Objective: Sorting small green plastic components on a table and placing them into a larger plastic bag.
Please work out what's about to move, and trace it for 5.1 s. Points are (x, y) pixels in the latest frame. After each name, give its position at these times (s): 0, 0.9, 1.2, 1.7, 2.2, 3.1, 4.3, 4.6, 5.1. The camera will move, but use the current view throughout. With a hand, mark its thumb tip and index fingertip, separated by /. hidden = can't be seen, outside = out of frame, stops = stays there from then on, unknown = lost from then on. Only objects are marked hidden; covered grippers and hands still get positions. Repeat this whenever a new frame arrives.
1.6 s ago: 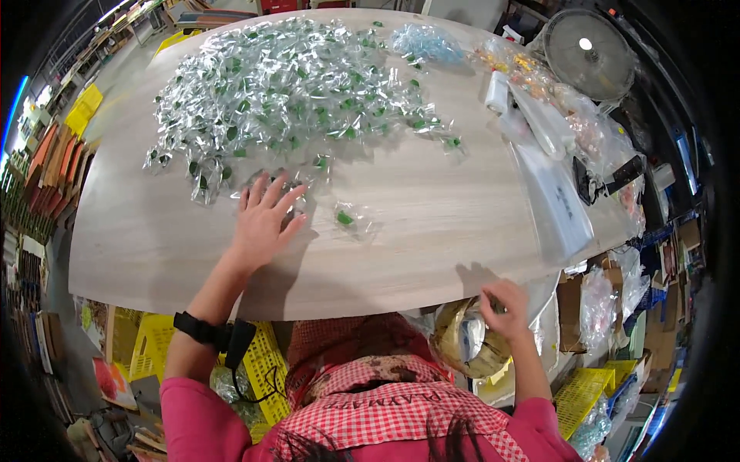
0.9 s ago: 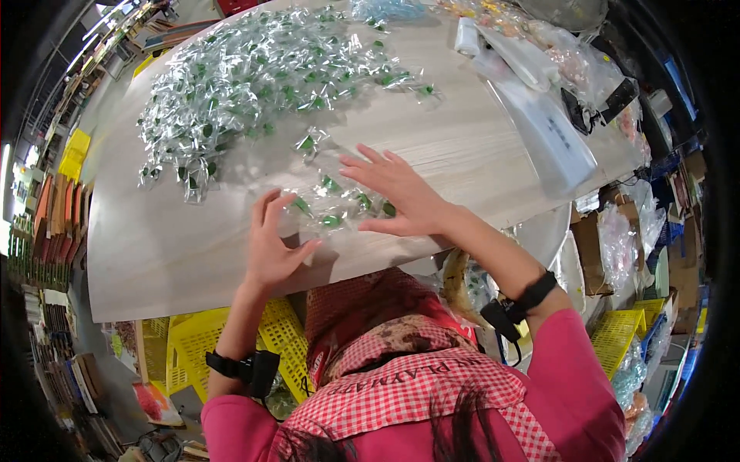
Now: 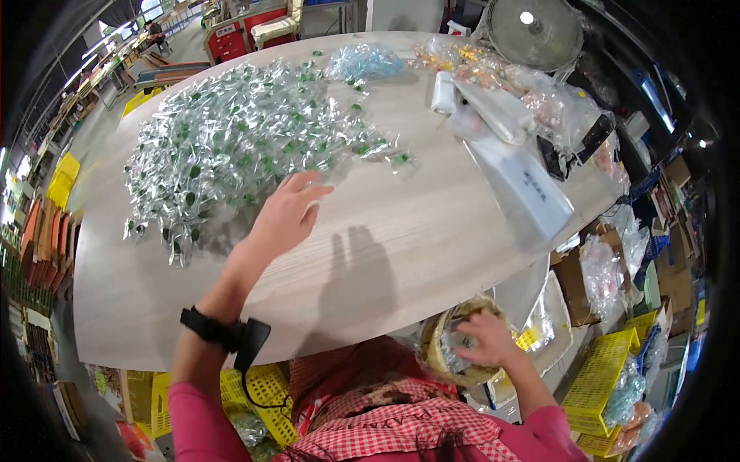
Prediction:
bunch of green pieces in clear packets: (379, 150) (369, 161) (419, 202) (421, 214) (419, 205) (445, 219) (396, 226) (372, 238) hidden
left hand: (311, 208)/(327, 191) (366, 177)/(360, 152) (380, 221)/(384, 187) (354, 228)/(351, 193) (356, 234)/(353, 216) (376, 225)/(379, 203) (332, 242)/(328, 216) (334, 243)/(336, 223) (328, 243)/(332, 230)
right hand: (459, 348)/(462, 334) (374, 180)/(368, 151) (430, 189)/(430, 162) (452, 226)/(445, 206) (424, 175)/(411, 162) (440, 226)/(436, 205) (418, 178)/(404, 158) (377, 256)/(360, 225) (361, 138)/(356, 136)

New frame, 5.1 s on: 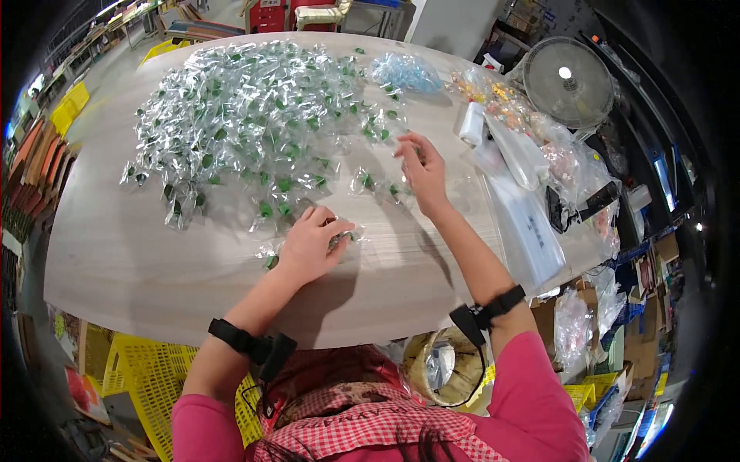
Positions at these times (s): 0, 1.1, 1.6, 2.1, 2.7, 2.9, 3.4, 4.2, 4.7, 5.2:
bunch of green pieces in clear packets: hidden (362, 242) (365, 241) (353, 250) (458, 353) hidden hidden hidden hidden hidden
bunch of green pieces in clear packets: hidden hidden hidden hidden (383, 204) (423, 224) (399, 234) (399, 256) (464, 354) hidden
bunch of green pieces in clear packets: hidden hidden hidden hidden hidden (365, 262) (327, 261) (327, 252) (351, 253) (351, 252)
left hand: (343, 240)/(349, 229) (317, 269)/(328, 244) (317, 270)/(330, 237) (311, 264)/(324, 233) (380, 240)/(385, 204) (391, 265)/(410, 229) (347, 286)/(352, 256) (344, 267)/(349, 229) (304, 196)/(303, 174) (326, 272)/(322, 235)
right hand: (400, 147)/(395, 143) (442, 308)/(435, 280) (423, 228)/(406, 200) (345, 269)/(341, 238) (441, 356)/(444, 342) (444, 355)/(439, 340) (411, 218)/(403, 197) (401, 268)/(398, 255) (448, 360)/(451, 350) (379, 290)/(377, 241)

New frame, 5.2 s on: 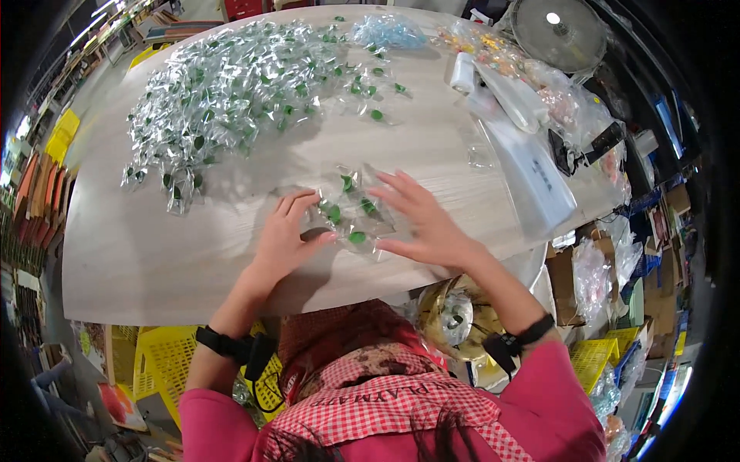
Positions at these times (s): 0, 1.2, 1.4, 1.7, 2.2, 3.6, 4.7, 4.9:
bunch of green pieces in clear packets: (370, 90) (370, 90) (370, 90) (370, 90) (370, 90) (410, 179) (399, 189) (417, 201)
bunch of green pieces in clear packets: hidden hidden hidden hidden hidden (354, 184) (334, 178) (352, 184)
left hand: (327, 233)/(318, 196) (329, 211)/(337, 194) (346, 198)/(354, 179) (346, 200)/(351, 183) (348, 197)/(353, 180) (365, 210)/(361, 166) (351, 192)/(345, 169) (365, 193)/(367, 175)
right hand: (381, 243)/(372, 192) (465, 217)/(447, 196) (421, 109)/(408, 92) (394, 63)/(382, 49) (402, 61)/(391, 54) (427, 172)/(415, 145) (395, 218)/(384, 189) (406, 228)/(404, 205)

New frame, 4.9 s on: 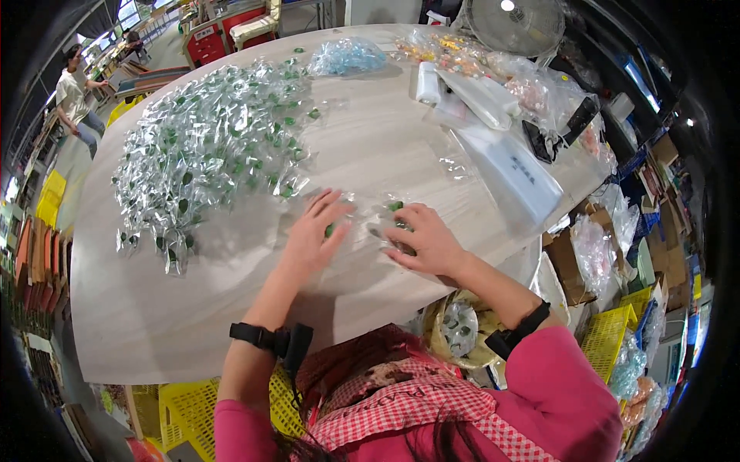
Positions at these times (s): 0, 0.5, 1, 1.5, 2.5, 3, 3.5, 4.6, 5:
bunch of green pieces in clear packets: (399, 225) (414, 219) (396, 226) (467, 324) hidden hidden hidden hidden hidden
bunch of green pieces in clear packets: (333, 219) (336, 227) (336, 228) (336, 228) (324, 230) (365, 247) (479, 298) hidden hidden
bunch of green pieces in clear packets: hidden hidden hidden hidden hidden hidden (291, 169) (315, 229) (310, 223)
green piece in clear packet: hidden hidden hidden hidden hidden hidden hidden (379, 183) (318, 140)
left hand: (347, 227)/(345, 209) (318, 269)/(314, 232) (307, 273)/(308, 238) (343, 158)/(351, 123) (323, 273)/(305, 243) (348, 256)/(352, 240) (319, 176)/(302, 156) (341, 246)/(323, 224) (337, 242)/(325, 231)
right hand: (393, 253)/(387, 231) (420, 228)/(416, 211) (397, 239)/(392, 220) (465, 331)/(466, 314) (357, 192)/(331, 168) (361, 260)/(350, 235) (468, 308)/(466, 297) (368, 194)/(367, 179) (313, 150)/(311, 130)

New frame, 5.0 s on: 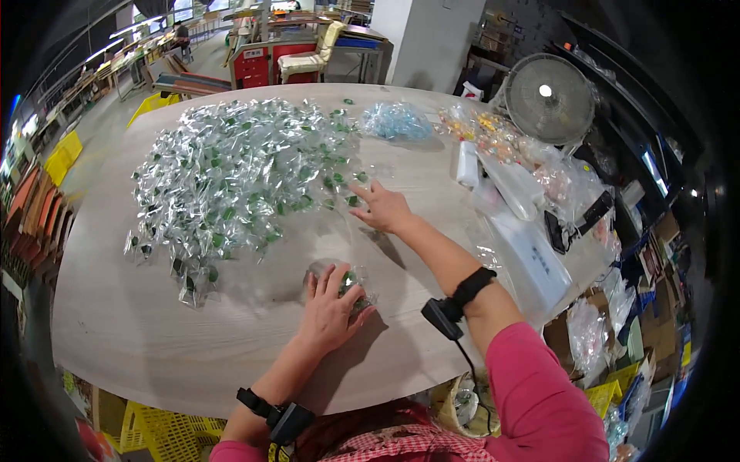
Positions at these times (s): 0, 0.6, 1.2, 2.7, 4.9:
bunch of green pieces in clear packets: (345, 286) (355, 294) (373, 283) hidden hidden
green piece in clear packet: (361, 203) (470, 342) hidden hidden hidden
bunch of green pieces in clear packets: hidden hidden hidden (361, 201) (455, 286)
left hand: (368, 309)/(357, 296) (324, 281)/(323, 254) (390, 323)/(388, 272) (384, 309)/(379, 264) (380, 319)/(358, 263)
right hand: (355, 213)/(355, 191) (459, 337)/(464, 336) (441, 262)/(434, 242) (351, 203)/(356, 192) (447, 265)/(442, 261)

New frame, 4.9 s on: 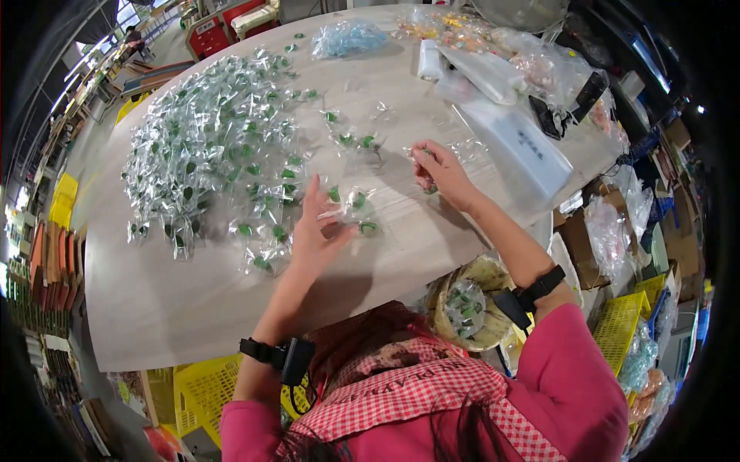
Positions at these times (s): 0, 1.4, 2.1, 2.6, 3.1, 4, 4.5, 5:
bunch of green pieces in clear packets: (428, 182) (474, 298) hidden hidden hidden hidden hidden hidden
green piece in clear packet: hidden (356, 191) (365, 173) (322, 149) (336, 144) (494, 268) hidden hidden
small empty clear packet: (468, 150) (468, 150) (468, 150) (468, 150) (468, 150) (468, 150) (468, 150) (430, 129)
left hand: (353, 229)/(315, 177) (344, 190)/(339, 183) (356, 175)/(352, 172) (314, 159)/(313, 157) (398, 214)/(395, 200) (378, 209)/(381, 197) (381, 191)/(390, 177) (389, 200)/(393, 184)
right hand: (412, 161)/(408, 159) (479, 308)/(462, 290) (327, 106)/(318, 90) (329, 140)/(311, 137) (342, 155)/(328, 142) (480, 271)/(479, 272) (460, 178)/(459, 145) (421, 132)/(429, 129)

